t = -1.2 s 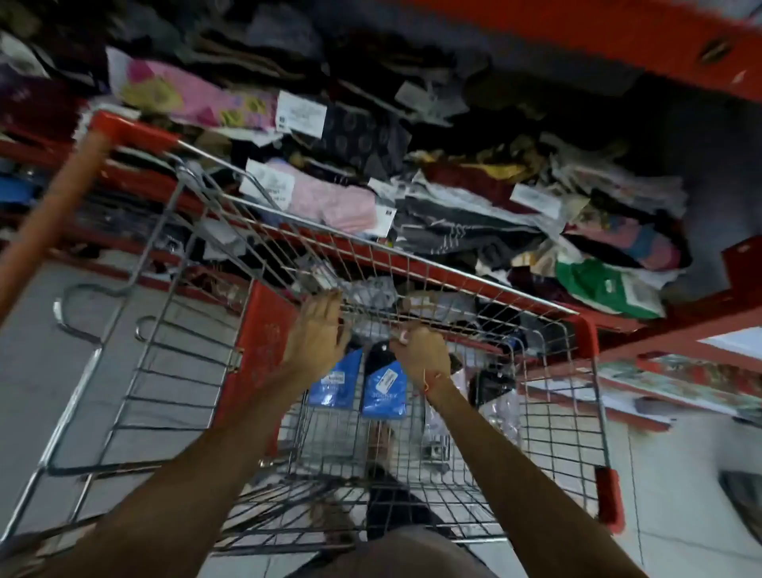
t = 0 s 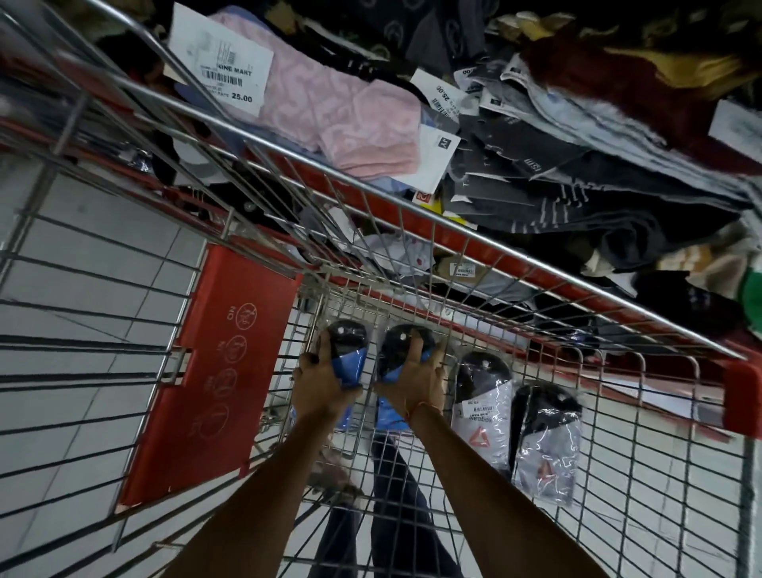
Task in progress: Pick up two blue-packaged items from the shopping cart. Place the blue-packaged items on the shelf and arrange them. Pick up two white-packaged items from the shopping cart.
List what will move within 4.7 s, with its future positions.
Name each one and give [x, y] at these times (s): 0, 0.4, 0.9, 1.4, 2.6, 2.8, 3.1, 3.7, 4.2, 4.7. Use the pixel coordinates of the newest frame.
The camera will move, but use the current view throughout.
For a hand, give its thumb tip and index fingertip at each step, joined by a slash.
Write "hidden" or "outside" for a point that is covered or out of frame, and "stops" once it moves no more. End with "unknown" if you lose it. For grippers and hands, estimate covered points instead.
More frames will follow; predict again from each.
blue and black sock pack: [344, 369] [333, 384] [312, 398] hidden hidden hidden hidden hidden hidden hidden
blue and black sock pack: [400, 375] [403, 379] [423, 398] hidden hidden hidden hidden hidden hidden hidden
left hand: [364, 387]/[321, 326] [355, 399]/[299, 330] [348, 411]/[262, 313] unknown
right hand: [377, 384]/[416, 333] [379, 391]/[409, 352] [378, 410]/[447, 328] unknown

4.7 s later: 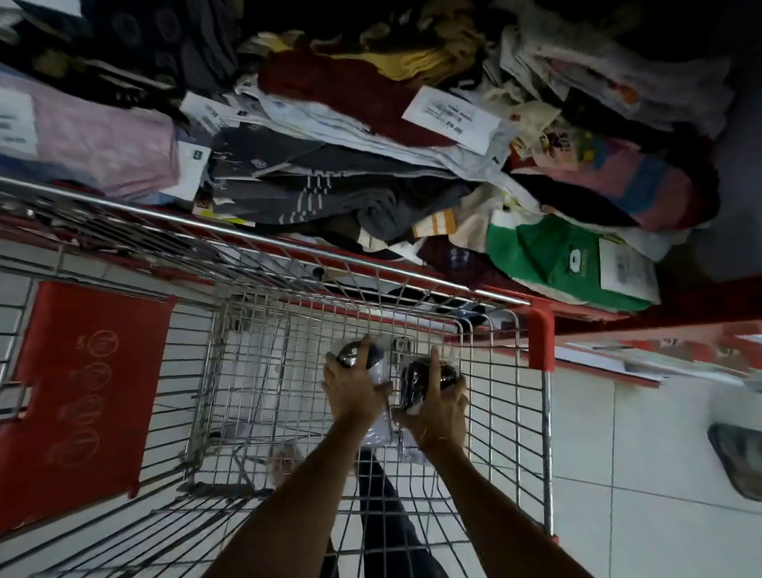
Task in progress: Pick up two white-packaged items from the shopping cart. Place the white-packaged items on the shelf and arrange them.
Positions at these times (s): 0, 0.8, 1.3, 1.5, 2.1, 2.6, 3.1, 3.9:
white and black sock pack: [369, 387] [291, 359] hidden hidden hidden hidden hidden hidden
white and black sock pack: [426, 403] [442, 422] hidden hidden hidden hidden hidden hidden
left hand: [394, 382]/[364, 332] [355, 344]/[270, 200] unknown
right hand: [389, 406]/[438, 350] [395, 411]/[479, 276] unknown

